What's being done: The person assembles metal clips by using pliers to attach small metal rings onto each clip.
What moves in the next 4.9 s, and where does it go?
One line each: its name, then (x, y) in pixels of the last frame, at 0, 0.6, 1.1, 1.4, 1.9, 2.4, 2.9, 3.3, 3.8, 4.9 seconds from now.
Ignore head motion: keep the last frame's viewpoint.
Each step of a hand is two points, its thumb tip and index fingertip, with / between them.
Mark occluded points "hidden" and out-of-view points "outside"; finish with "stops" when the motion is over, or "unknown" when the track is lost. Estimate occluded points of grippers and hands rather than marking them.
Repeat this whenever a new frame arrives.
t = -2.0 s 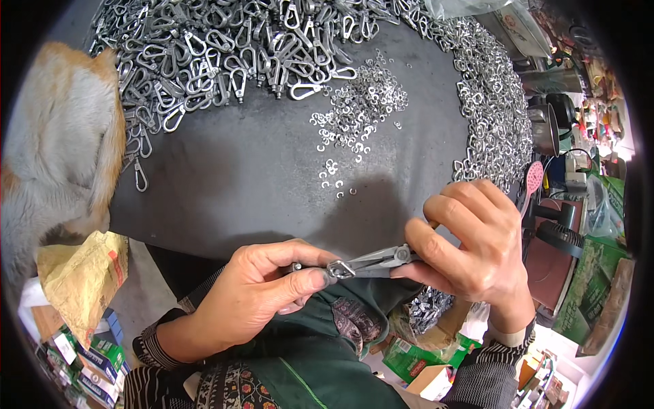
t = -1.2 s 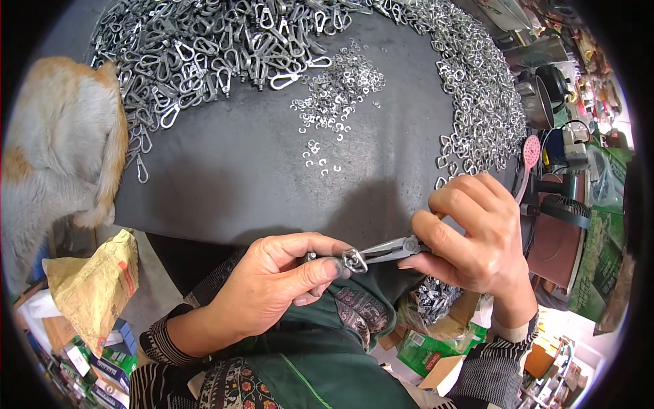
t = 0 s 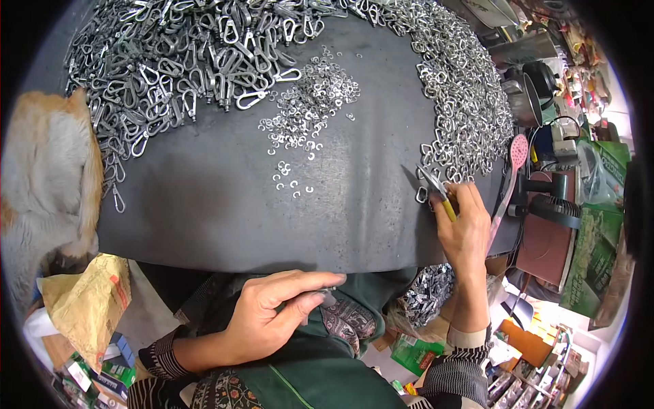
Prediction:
yellow-handled pliers: (437, 190) (382, 253) (333, 266) (359, 206) (349, 195) (349, 253) (349, 292) (346, 285) (429, 147) (364, 289)
metal snap clip: (321, 292) (332, 272) (293, 277) (300, 300) (296, 305) (281, 276) (283, 306) hidden hidden hidden
metal snap clip: hidden hidden hidden hidden hidden hidden hidden hidden (150, 140) (297, 282)
metal D-ring: hidden (348, 260) (308, 270) (322, 298) (315, 303) (299, 274) (302, 304) hidden hidden hidden
left hand: (314, 296)/(335, 279) (323, 278)/(339, 249) (294, 285)/(308, 261) (299, 304)/(311, 292) (299, 313)/(310, 292) (280, 283)/(295, 271) (283, 311)/(288, 299) (239, 116)/(263, 82) (133, 126)/(148, 110) (289, 281)/(285, 257)
right hand: (438, 200)/(447, 193) (350, 259)/(354, 257) (315, 284)/(322, 267) (362, 224)/(375, 200) (357, 212)/(367, 183) (349, 274)/(371, 231) (350, 296)/(368, 268) (349, 293)/(362, 278) (435, 153)/(437, 143) (325, 278)/(335, 277)

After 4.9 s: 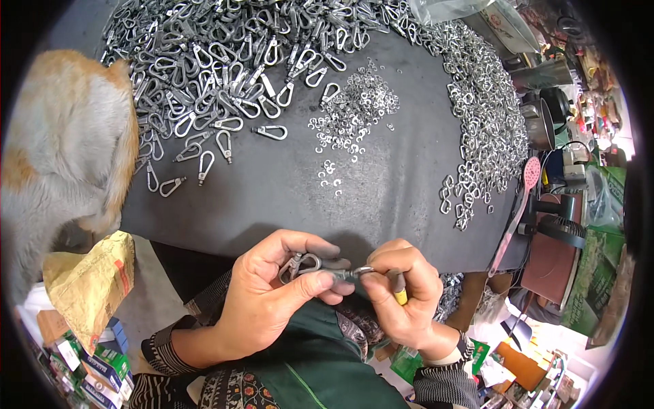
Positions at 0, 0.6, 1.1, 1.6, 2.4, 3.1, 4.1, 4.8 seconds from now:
yellow-handled pliers: (398, 284) (382, 212) (377, 211) (378, 229) (367, 311) (427, 254) (373, 197) (375, 235)
metal snap clip: (335, 274) (305, 290) (299, 287) (293, 270) (314, 311) hidden hidden hidden
metal snap clip: (305, 264) (285, 287) (277, 287) (271, 271) (295, 306) (331, 283) (316, 278) (301, 267)
metal snap clip: (288, 270) hidden hidden hidden hidden (295, 277) (278, 281) (264, 271)
metal D-ring: (363, 270) (326, 288) (328, 289) (320, 273) (328, 315) hidden hidden hidden
metal D-ring: hidden hidden hidden hidden hidden (396, 255) (337, 273) (319, 266)
left hand: (329, 272)/(325, 250) (312, 298)/(326, 286) (314, 302)/(321, 288) (306, 280)/(313, 270) (315, 320)/(323, 312) (333, 280)/(340, 267) (309, 276)/(322, 251) (307, 278)/(314, 264)
right hand: (361, 273)/(372, 271) (383, 229)/(401, 209) (378, 228)/(396, 205) (381, 246)/(397, 216) (378, 317)/(390, 294) (399, 259)/(401, 254) (374, 216)/(392, 192) (380, 252)/(397, 221)

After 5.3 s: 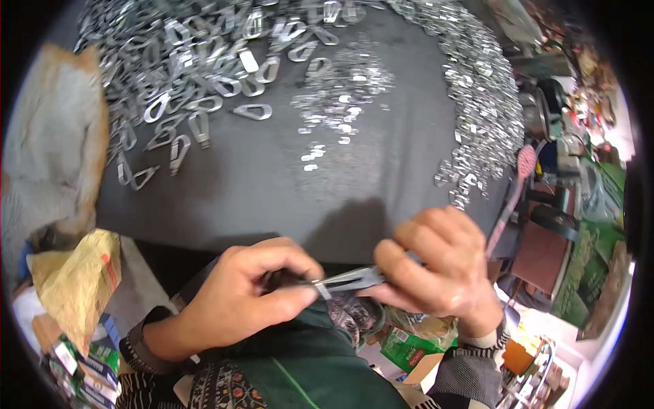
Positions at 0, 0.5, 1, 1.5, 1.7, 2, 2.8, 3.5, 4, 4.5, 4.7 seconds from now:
yellow-handled pliers: (368, 276) (429, 182) (371, 261) (351, 208) (366, 151) (359, 149) (359, 255) (362, 276) (455, 127) (459, 203) (368, 254)
metal snap clip: (260, 270) (271, 272) (322, 276) (296, 265) (301, 283) (300, 292) (295, 270) hidden hidden hidden hidden
metal snap clip: hidden hidden hidden hidden hidden hidden hidden hidden hidden (300, 267) (320, 259)
metal D-ring: hidden hidden (353, 271) (318, 260) (325, 281) (322, 294) (316, 268) hidden hidden hidden hidden
metal D-ring: hidden hidden hidden hidden hidden hidden hidden hidden hidden (438, 194) (426, 207)
left hand: (310, 293)/(316, 284) (277, 279)/(288, 258) (328, 284)/(337, 268) (299, 274)/(311, 251) (302, 290)/(320, 274) (304, 302)/(318, 285) (298, 276)/(303, 268) (202, 93)/(233, 56) (139, 77)/(154, 53) (297, 275)/(307, 254) (316, 266)/(334, 244)
right hand: (368, 281)/(389, 249) (436, 193)/(441, 177) (349, 278)/(352, 268) (352, 239)/(370, 195) (377, 169)/(389, 141) (373, 166)/(380, 140) (358, 265)/(375, 230) (368, 284)/(381, 265) (452, 130)/(461, 126) (430, 203)/(438, 197) (355, 263)/(367, 239)

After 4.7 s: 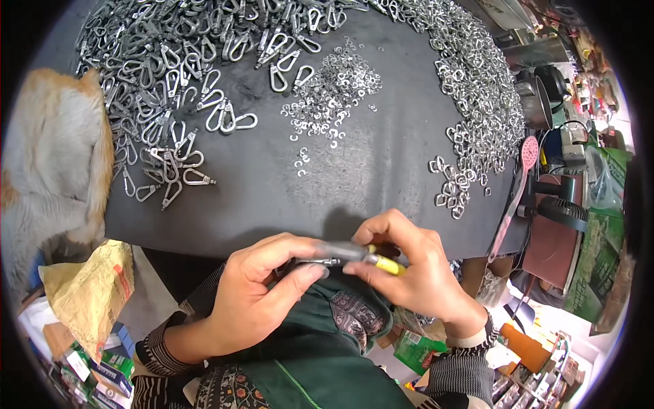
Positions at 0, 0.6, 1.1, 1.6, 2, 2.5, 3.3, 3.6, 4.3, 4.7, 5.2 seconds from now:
yellow-handled pliers: (366, 256) (350, 282) (352, 155) (342, 156) (370, 218) (381, 244) (364, 284) (448, 155) (401, 257) (337, 127) (324, 127)
metal snap clip: (317, 262) (311, 275) (306, 294) (303, 300) (295, 257) (315, 262) (298, 292) hidden hidden hidden hidden
metal snap clip: (268, 272) (274, 288) (279, 299) hidden hidden hidden hidden (273, 252) (341, 263) (319, 290) (310, 301)
metal D-ring: (425, 206) (378, 254) (331, 295) (325, 301) (310, 254) (328, 258) (312, 291) hidden hidden hidden hidden
metal D-ring: hidden hidden hidden hidden hidden hidden hidden hidden (359, 254) (342, 290) (329, 302)
left hand: (312, 268)/(330, 246) (315, 281)/(331, 265) (314, 302)/(329, 288) (310, 309)/(318, 296) (292, 261)/(303, 254) (309, 261)/(319, 256) (301, 300)/(313, 292) (263, 250)/(273, 243) (338, 270)/(356, 239) (325, 297)/(335, 287) (319, 310)/(326, 296)
right hand: (354, 265)/(365, 241) (359, 285)/(356, 262) (359, 169)/(383, 162) (349, 174)/(373, 166) (384, 229)/(412, 209) (380, 257)/(403, 232) (371, 297)/(387, 275) (446, 160)/(454, 158) (359, 263)/(368, 252) (344, 140)/(366, 112) (335, 136)/(343, 109)

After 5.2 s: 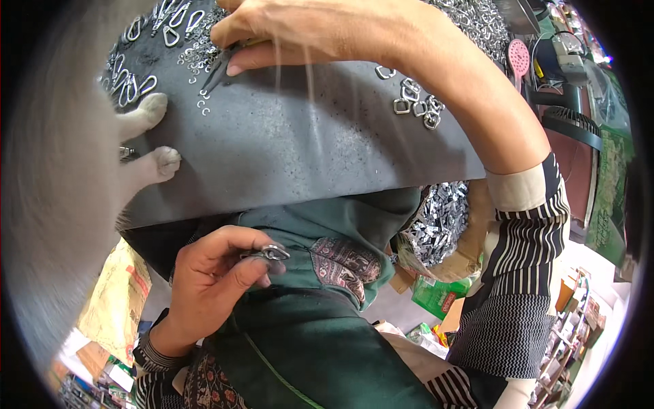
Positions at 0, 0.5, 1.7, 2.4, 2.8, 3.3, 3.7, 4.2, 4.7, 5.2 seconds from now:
yellow-handled pliers: (223, 61) (318, 161) (359, 179) (406, 31) (417, 59) (430, 105) (391, 77) (369, 77) (331, 179) (275, 144)
metal snap clip: (252, 254) (248, 204) hidden hidden hidden hidden hidden hidden hidden hidden
metal snap clip: hidden hidden hidden hidden (200, 278) (232, 280) (256, 268) (243, 246) (264, 202) (242, 221)
metal D-ring: (276, 253) (262, 194) hidden hidden hidden hidden hidden hidden hidden hidden
metal D-ring: hidden hidden hidden hidden hidden hidden hidden hidden (284, 175) (265, 212)
left hand: (263, 262)/(272, 246) (248, 208)/(260, 194) (115, 176)/(105, 162) (123, 198)/(114, 186) (188, 265)/(198, 252) (237, 285)/(247, 264) (258, 275)/(274, 258) (252, 254)/(263, 229) (258, 210)/(270, 177) (243, 228)/(264, 204)
right hand: (235, 65)/(242, 37) (327, 181)/(356, 145) (366, 188)/(377, 171) (409, 42)/(422, 37) (383, 63)/(412, 79) (429, 97)/(445, 98) (403, 89)/(401, 72) (384, 88)/(386, 75) (295, 180)/(298, 160) (278, 170)/(281, 127)

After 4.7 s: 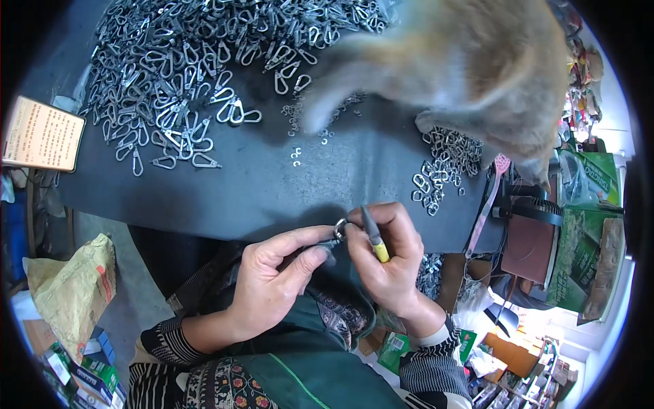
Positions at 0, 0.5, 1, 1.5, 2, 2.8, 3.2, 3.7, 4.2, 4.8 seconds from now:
yellow-handled pliers: (375, 237) (350, 206) (360, 151) (359, 193) (365, 257) (427, 173) (427, 181) (374, 221) (358, 153) (349, 223)
metal snap clip: (325, 244) (301, 256) (303, 285) (284, 258) (310, 268) hidden hidden hidden hidden hidden
metal snap clip: hidden hidden hidden hidden (277, 266) (278, 275) (310, 271) (304, 237) (293, 274) (283, 248)
metal D-ring: (341, 228) (323, 252) (323, 287) (305, 257) (328, 269) hidden hidden hidden hidden hidden
metal D-ring: hidden hidden hidden hidden hidden hidden hidden (320, 226) (317, 272) (301, 244)
left hand: (321, 249)/(331, 227) (304, 260)/(321, 246) (306, 294)/(317, 281) (291, 267)/(298, 255) (316, 274)/(323, 263) (267, 269)/(276, 254) (300, 275)/(324, 259) (302, 242)/(318, 218) (304, 279)/(312, 270) (284, 248)/(298, 241)
right hand: (347, 234)/(356, 220) (346, 223)/(358, 196) (365, 163)/(380, 153) (365, 210)/(388, 193) (358, 266)/(373, 235) (434, 183)/(436, 171) (435, 188)/(435, 173) (321, 233)/(333, 219) (363, 167)/(375, 151) (354, 238)/(364, 200)

